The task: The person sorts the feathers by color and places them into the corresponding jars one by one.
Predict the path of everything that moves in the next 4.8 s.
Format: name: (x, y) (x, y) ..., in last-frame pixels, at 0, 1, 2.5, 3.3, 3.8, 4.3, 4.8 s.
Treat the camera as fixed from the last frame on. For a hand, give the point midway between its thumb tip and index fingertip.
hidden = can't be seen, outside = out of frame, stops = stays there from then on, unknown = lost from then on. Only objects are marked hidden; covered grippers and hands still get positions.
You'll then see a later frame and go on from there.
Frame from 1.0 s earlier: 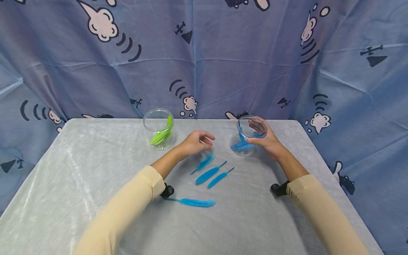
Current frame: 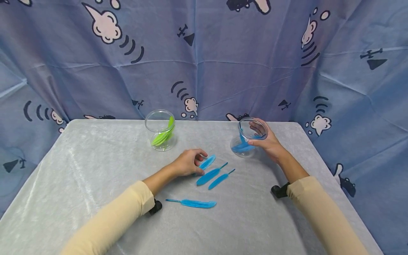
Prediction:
blue feather: (206, 164) (208, 159) (246, 117) (251, 117) (253, 123) (245, 141) hidden
left hand: (212, 165) (211, 156) (249, 120) (256, 120) (257, 124) (255, 127) (233, 152)

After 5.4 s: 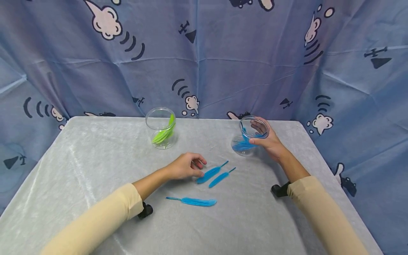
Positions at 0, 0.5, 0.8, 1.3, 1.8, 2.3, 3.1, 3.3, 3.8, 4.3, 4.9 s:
blue feather: (210, 174) (210, 174) (210, 173) (212, 170) (214, 168) (213, 154) (231, 130) (235, 125) (241, 117) (247, 122) (247, 131)
left hand: (212, 169) (212, 177) (210, 177) (208, 172) (209, 164) (211, 146) (226, 119) (229, 115) (236, 108) (244, 112) (250, 122)

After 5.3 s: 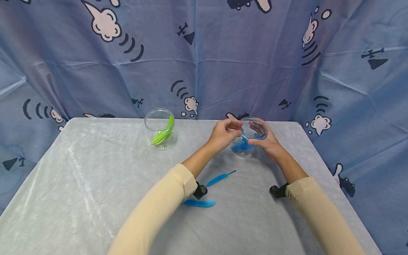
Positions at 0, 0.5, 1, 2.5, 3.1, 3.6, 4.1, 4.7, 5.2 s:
blue feather: (219, 178) (219, 178) (219, 178) (221, 175) (226, 167) (231, 151) (235, 134) (245, 125) (249, 130)
left hand: (248, 129) (240, 153) (226, 169) (219, 175) (223, 161) (227, 145) (230, 127) (240, 116) (249, 119)

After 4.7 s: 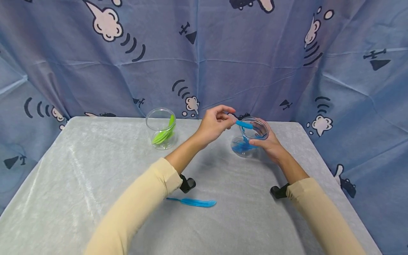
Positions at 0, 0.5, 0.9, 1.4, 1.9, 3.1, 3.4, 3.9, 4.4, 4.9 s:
blue feather: (246, 125) (251, 130) (249, 127) (245, 136) hidden hidden hidden hidden hidden hidden
blue feather: (194, 203) (194, 203) (194, 203) (194, 203) (194, 203) (194, 203) (194, 203) (194, 203) (195, 201) (203, 187)
left hand: (242, 117) (250, 119) (249, 118) (249, 123) (247, 132) (202, 187) (198, 195) (198, 198) (199, 196) (206, 184)

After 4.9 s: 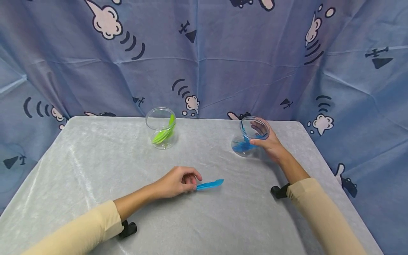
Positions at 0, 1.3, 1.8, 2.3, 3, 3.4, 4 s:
blue feather: (203, 186) (241, 128) (241, 114) (248, 120) (247, 126) (247, 127) (246, 134)
left hand: (206, 184) (244, 131) (248, 117) (254, 120) (254, 124) stops

